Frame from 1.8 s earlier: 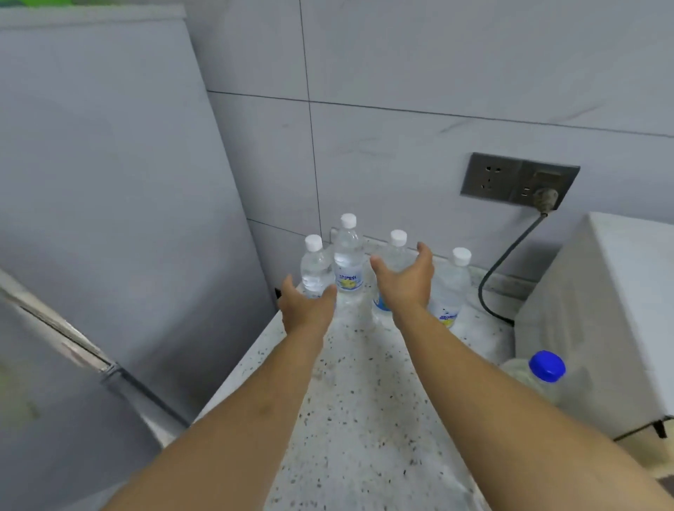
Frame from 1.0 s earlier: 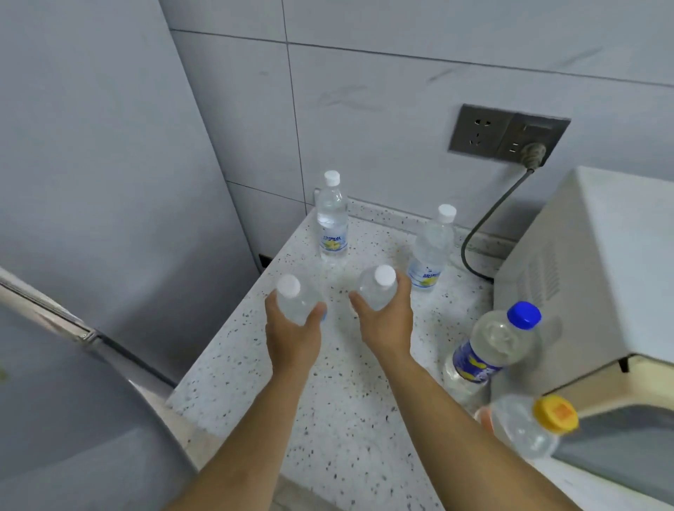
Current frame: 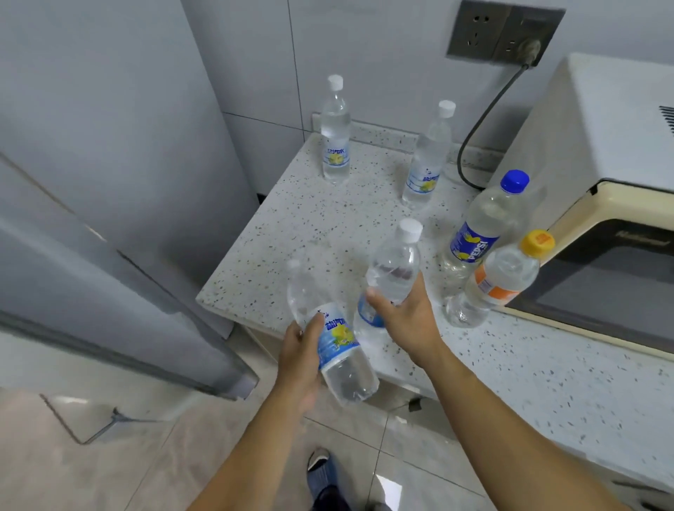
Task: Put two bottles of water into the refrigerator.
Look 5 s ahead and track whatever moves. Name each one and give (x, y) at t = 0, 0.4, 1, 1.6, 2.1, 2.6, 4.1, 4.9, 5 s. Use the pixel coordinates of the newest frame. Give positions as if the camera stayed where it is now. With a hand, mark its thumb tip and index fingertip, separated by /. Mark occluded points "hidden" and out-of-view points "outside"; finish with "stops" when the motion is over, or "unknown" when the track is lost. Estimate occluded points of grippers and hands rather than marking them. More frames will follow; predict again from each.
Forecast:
clear water bottle with white cap: (331, 334) (317, 470) outside outside outside outside outside outside outside
clear water bottle with white cap: (390, 276) (387, 417) outside outside outside outside outside outside outside
left hand: (325, 316)/(326, 318) (307, 450)/(338, 452) outside outside outside outside outside outside outside
right hand: (365, 288)/(387, 268) (378, 388)/(366, 382) outside outside outside outside outside outside outside

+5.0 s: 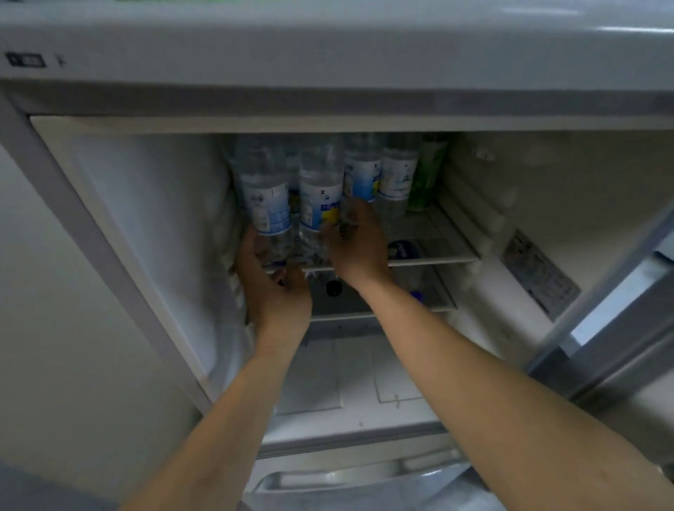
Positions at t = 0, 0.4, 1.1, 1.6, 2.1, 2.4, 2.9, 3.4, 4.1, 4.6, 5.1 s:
clear water bottle with white cap: hidden hidden hidden hidden hidden hidden hidden (538, 239) (538, 239) (538, 239) (544, 252)
clear water bottle with white cap: hidden hidden hidden hidden hidden hidden hidden (564, 229) (564, 229) (564, 229) (577, 260)
left hand: (289, 270)/(255, 228) (398, 372)/(385, 342) outside outside outside outside outside outside outside outside (634, 199)/(613, 181)
right hand: (324, 222)/(339, 201) (436, 382)/(439, 375) outside outside outside outside outside outside outside outside outside/(659, 205)

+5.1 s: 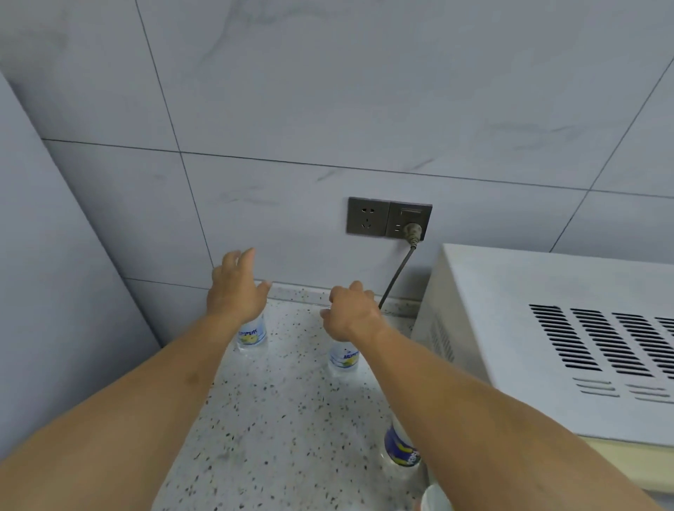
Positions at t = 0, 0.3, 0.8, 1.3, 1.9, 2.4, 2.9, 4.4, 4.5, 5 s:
clear water bottle with white cap: (251, 325) (255, 326) (251, 363) (262, 469) (266, 466) outside outside hidden hidden hidden
clear water bottle with white cap: (344, 343) (344, 347) (333, 386) (318, 441) (326, 441) outside outside hidden hidden hidden
left hand: (267, 279)/(249, 250) (260, 291)/(256, 281) (268, 365)/(265, 356) (270, 453)/(257, 429) outside/(253, 472) outside outside unknown
right hand: (325, 309)/(335, 294) (347, 324)/(341, 297) (337, 369)/(324, 343) (315, 441)/(311, 420) outside/(319, 447) outside outside unknown

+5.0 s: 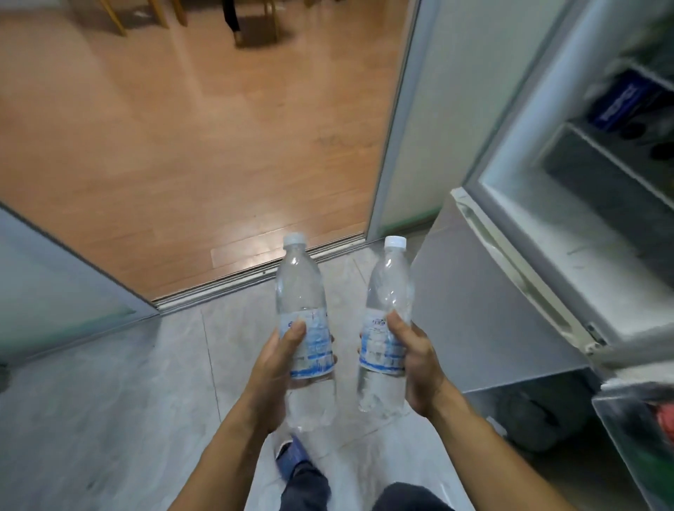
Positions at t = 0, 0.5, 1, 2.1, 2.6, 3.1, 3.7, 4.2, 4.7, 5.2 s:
clear water bottle with white cap: (305, 335) (418, 200) (595, 122) outside outside outside outside outside hidden hidden
clear water bottle with white cap: (385, 330) (473, 235) (659, 170) outside outside outside outside outside hidden hidden
left hand: (311, 324)/(321, 327) (430, 199)/(424, 206) (605, 125)/(600, 134) outside outside outside outside (604, 281)/(641, 267) (419, 352)/(435, 354) (430, 400)/(440, 400)
right hand: (388, 316)/(370, 320) (475, 227)/(456, 237) (652, 169)/(642, 181) outside outside outside outside (636, 335)/(652, 346) outside (257, 508)/outside

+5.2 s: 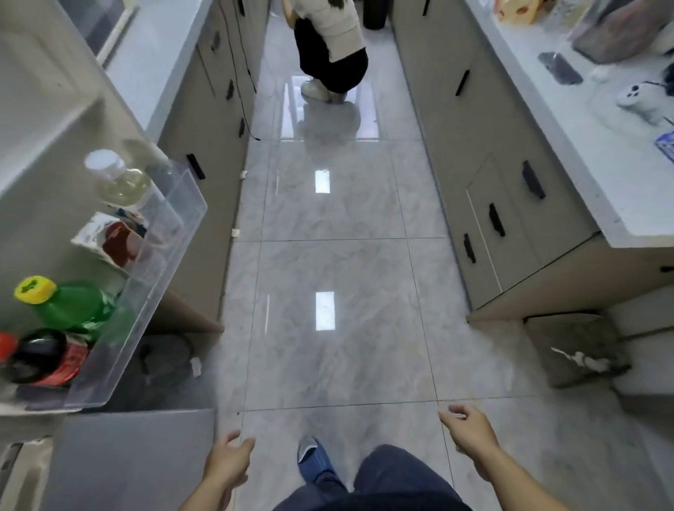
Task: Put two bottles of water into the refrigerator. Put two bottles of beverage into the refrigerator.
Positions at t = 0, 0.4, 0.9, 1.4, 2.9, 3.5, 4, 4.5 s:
blue-capped Pepsi bottle: hidden hidden hidden hidden (12, 66) (12, 66) (37, 68) (88, 68)
yellow-capped bottle with orange label: hidden hidden hidden (69, 73) (69, 73) (74, 76) (105, 68) (112, 67)
left hand: (251, 440)/(240, 434) (305, 317)/(296, 311) (304, 283)/(293, 285) (295, 241)/(285, 247) (154, 108)/(146, 107) (29, 32)/outside (49, 36)/(19, 30) (104, 40)/(70, 32)
right hand: (440, 415)/(448, 413) (452, 393)/(459, 397) (437, 234)/(440, 238) (402, 179)/(406, 183) (145, 49)/(140, 46) (61, 32)/(57, 18) (90, 20)/(87, 10) (105, 34)/(97, 18)

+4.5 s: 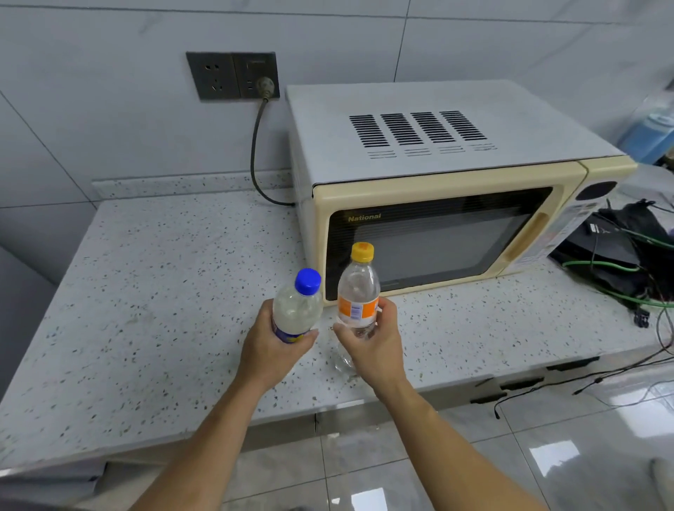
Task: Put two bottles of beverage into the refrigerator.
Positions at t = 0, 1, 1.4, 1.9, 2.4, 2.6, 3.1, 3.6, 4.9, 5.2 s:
blue-capped Pepsi bottle: (295, 314) outside outside hidden hidden hidden hidden outside outside outside
yellow-capped bottle with orange label: (357, 308) (346, 437) outside outside outside outside outside outside outside outside
left hand: (317, 332)/(292, 301) outside outside unknown
right hand: (333, 326)/(366, 298) (337, 489)/(343, 474) outside unknown

